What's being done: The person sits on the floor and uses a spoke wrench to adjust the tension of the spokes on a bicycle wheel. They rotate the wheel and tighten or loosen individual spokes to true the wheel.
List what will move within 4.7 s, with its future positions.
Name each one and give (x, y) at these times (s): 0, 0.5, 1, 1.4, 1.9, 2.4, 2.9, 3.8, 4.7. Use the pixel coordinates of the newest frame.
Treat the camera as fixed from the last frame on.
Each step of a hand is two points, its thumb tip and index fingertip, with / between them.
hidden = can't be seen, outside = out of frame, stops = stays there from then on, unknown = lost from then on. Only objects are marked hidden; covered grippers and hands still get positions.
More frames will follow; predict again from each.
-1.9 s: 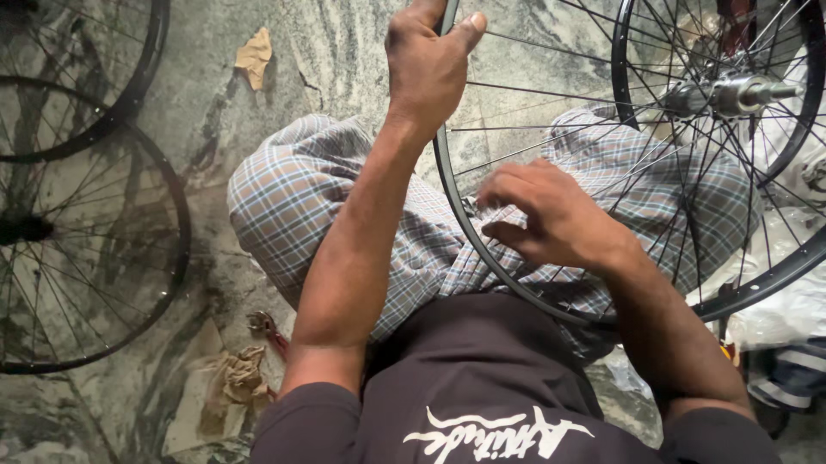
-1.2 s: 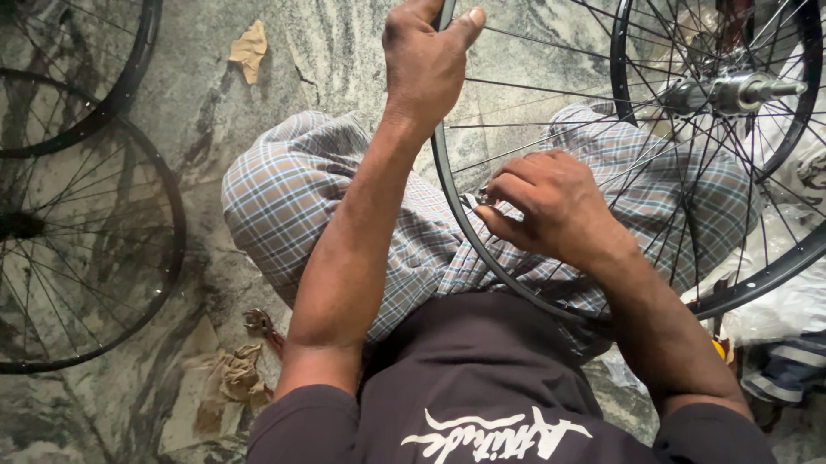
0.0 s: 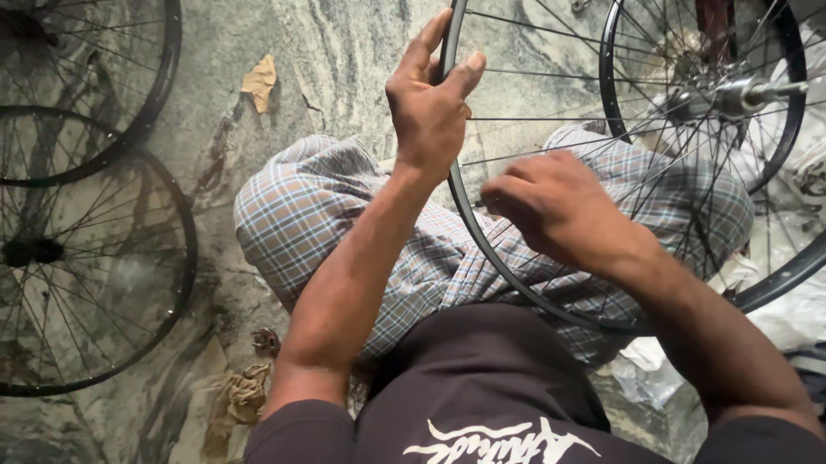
black bicycle wheel with silver hub: (712, 102) (689, 113) (693, 116) (680, 135) (705, 87) (702, 89) (702, 87) (707, 101) (695, 85)
small metal spoke wrench: (489, 206) (473, 211) (478, 209) (468, 230) (500, 231) (501, 236) (486, 230) (493, 243) (505, 219)
left hand: (478, 61)/(448, 13) (472, 66)/(446, 15) (479, 59)/(456, 8) (467, 40)/outside (470, 35)/(470, 12) (462, 38)/(455, 38) (452, 36)/(448, 54) (462, 46)/outside (455, 21)/(433, 65)
right hand: (492, 209)/(485, 196) (487, 200)/(483, 197) (492, 222)/(473, 194) (479, 241)/(469, 220) (511, 231)/(502, 219) (512, 245)/(493, 218) (499, 229)/(488, 208) (508, 267)/(481, 234) (500, 238)/(518, 223)

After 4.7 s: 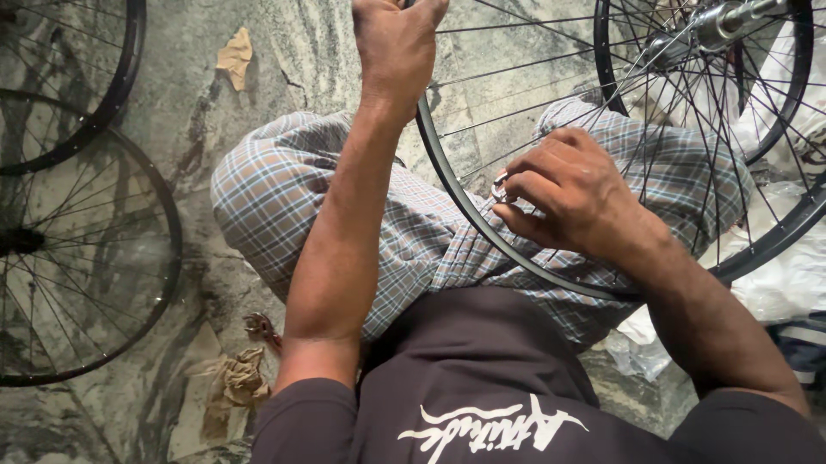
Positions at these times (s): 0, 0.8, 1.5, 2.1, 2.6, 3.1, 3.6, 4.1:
small metal spoke wrench: (501, 189) (491, 208) (500, 196) (473, 179) (484, 182) (466, 186) (471, 174) (472, 183)
left hand: outside/(421, 31) outside/(430, 26) outside (445, 8)/outside (443, 7)/outside (444, 4)/outside (443, 4)/outside (445, 4)/outside
right hand: (496, 209)/(514, 192) (490, 211)/(511, 194) (505, 211)/(501, 197) (484, 199)/(476, 188) (473, 186)/(467, 158) (494, 191)/(487, 174) (476, 213)/(471, 192) (495, 175)/(473, 147)

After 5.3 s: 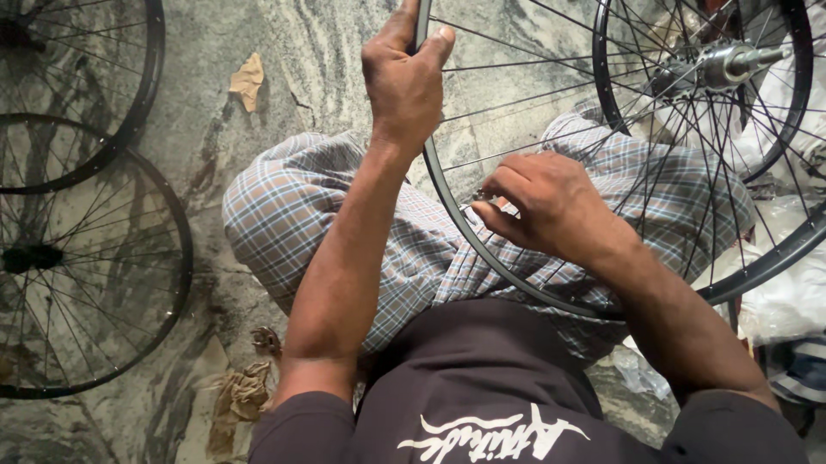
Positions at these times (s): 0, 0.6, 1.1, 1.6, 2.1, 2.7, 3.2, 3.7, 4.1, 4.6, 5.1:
black bicycle wheel with silver hub: (700, 72) (703, 73) (699, 72) (704, 73) (691, 80) (706, 63) (693, 71) (694, 77) (685, 74) (689, 68) (678, 76)
small metal spoke wrench: (479, 200) (477, 202) (474, 201) (470, 205) (477, 223) (518, 247) (524, 182) (484, 215) (480, 214) (468, 214) (468, 207)
left hand: (449, 29)/outside (448, 30)/outside (448, 30)/outside (447, 29)/outside (453, 26)/outside (444, 35)/outside (448, 25)/outside (453, 26)/(450, 5) (448, 24)/outside (448, 12)/(446, 14) (448, 18)/(447, 29)
right hand: (478, 209)/(497, 197) (474, 208)/(487, 192) (476, 202)/(473, 185) (486, 212)/(478, 193) (485, 245)/(464, 208) (516, 261)/(525, 249) (533, 196)/(540, 190) (494, 204)/(472, 183) (495, 217)/(475, 182) (490, 203)/(483, 198) (473, 245)/(471, 226)

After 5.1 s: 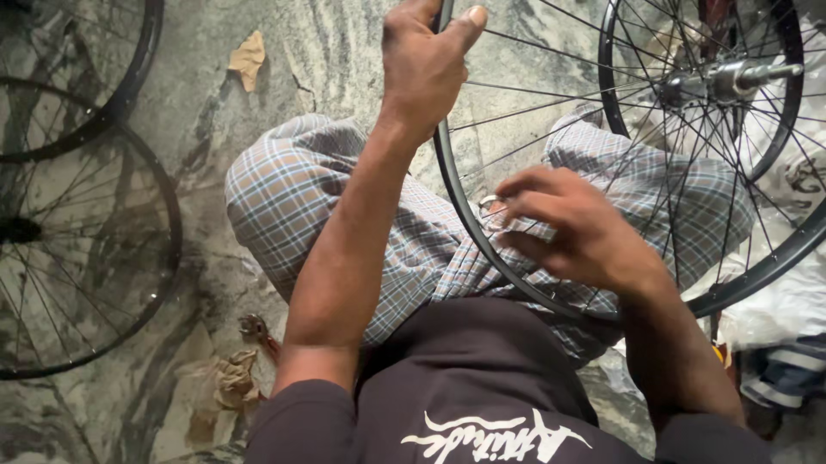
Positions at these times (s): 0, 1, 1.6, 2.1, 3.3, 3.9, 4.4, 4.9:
black bicycle wheel with silver hub: (707, 86) (703, 85) (708, 84) (709, 84) (707, 81) (722, 96) stops
small metal spoke wrench: (490, 205) (519, 196) (491, 207) (498, 203) (508, 149) (475, 187) (481, 183) (465, 190)
left hand: (479, 11)/(476, 23) (483, 15)/(476, 29) (483, 12)/(475, 15) (480, 12)/outside (484, 17)/outside (483, 24)/outside (488, 26)/outside (481, 31)/outside
right hand: (491, 243)/(494, 224) (509, 221)/(523, 211) (489, 215)/(501, 202) (502, 210)/(507, 198) (517, 171)/(521, 159) (482, 189)/(470, 158) (477, 185)/(472, 148) (477, 195)/(479, 182)

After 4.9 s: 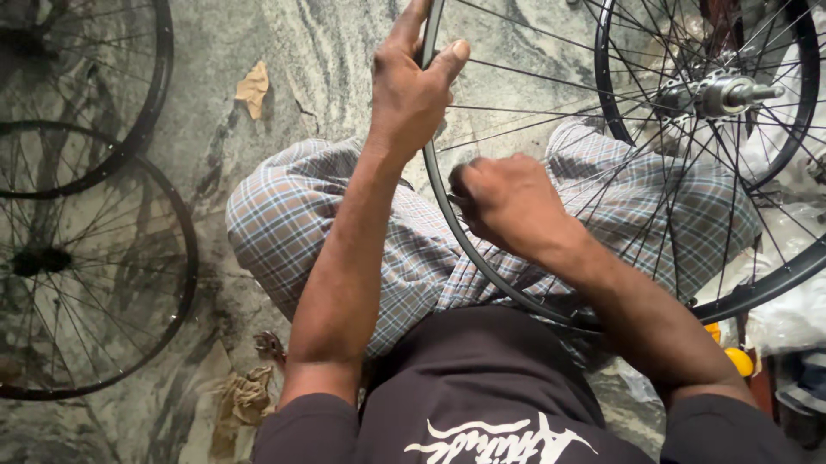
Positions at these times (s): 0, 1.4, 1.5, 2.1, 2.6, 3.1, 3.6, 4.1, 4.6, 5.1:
black bicycle wheel with silver hub: (703, 98) (678, 118) (684, 110) (676, 111) (681, 114) (675, 112) (679, 113) (679, 112) (681, 97) (683, 97)
small metal spoke wrench: (458, 200) (472, 238) (463, 236) (473, 218) (468, 222) (463, 222) (466, 221) (465, 209) (473, 208) (481, 206)
left hand: (462, 47)/outside (455, 20)/(439, 51) (453, 16)/(433, 53) (450, 23)/(440, 54) (453, 24)/(432, 64) (454, 18)/(436, 60) (456, 25)/(439, 67) (462, 39)/(461, 37) (461, 34)/(446, 28) (461, 35)/(447, 30)
right hand: (470, 203)/(471, 190) (482, 229)/(454, 199) (488, 242)/(478, 225) (476, 237)/(493, 222) (466, 237)/(483, 223) (465, 237)/(480, 225) (473, 241)/(481, 229) (468, 205)/(458, 191) (477, 200)/(479, 195) (480, 216)/(475, 199)

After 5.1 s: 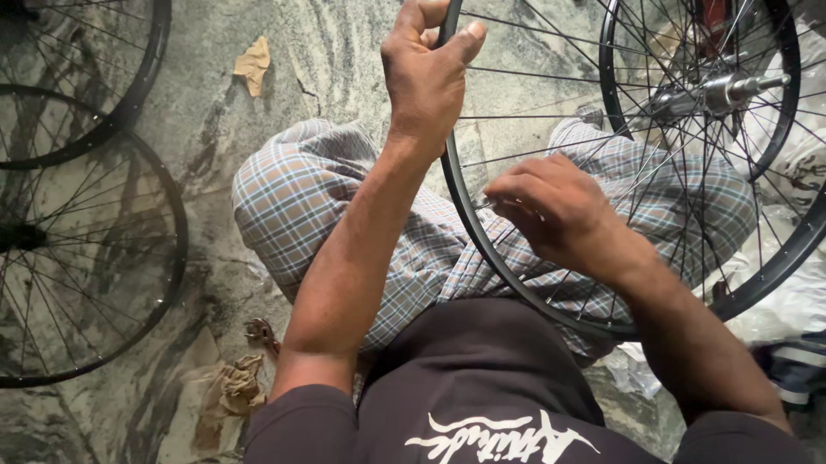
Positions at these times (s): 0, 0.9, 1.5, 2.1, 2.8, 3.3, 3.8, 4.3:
small metal spoke wrench: (494, 201) (488, 203) (473, 208) (486, 209) (485, 210) (472, 206) (512, 190) (497, 202)
left hand: (480, 25)/(465, 19) (475, 29)/(460, 23) (478, 27)/(462, 14) (479, 32)/(465, 19) (481, 33)/(467, 18) (479, 30)/(466, 14) (481, 33)/(462, 17) (486, 34)/outside
right hand: (493, 211)/(489, 194) (485, 225)/(482, 194) (483, 198)/(486, 198) (495, 210)/(486, 180) (491, 207)/(483, 181) (493, 205)/(483, 189) (506, 207)/(519, 197) (489, 209)/(504, 197)

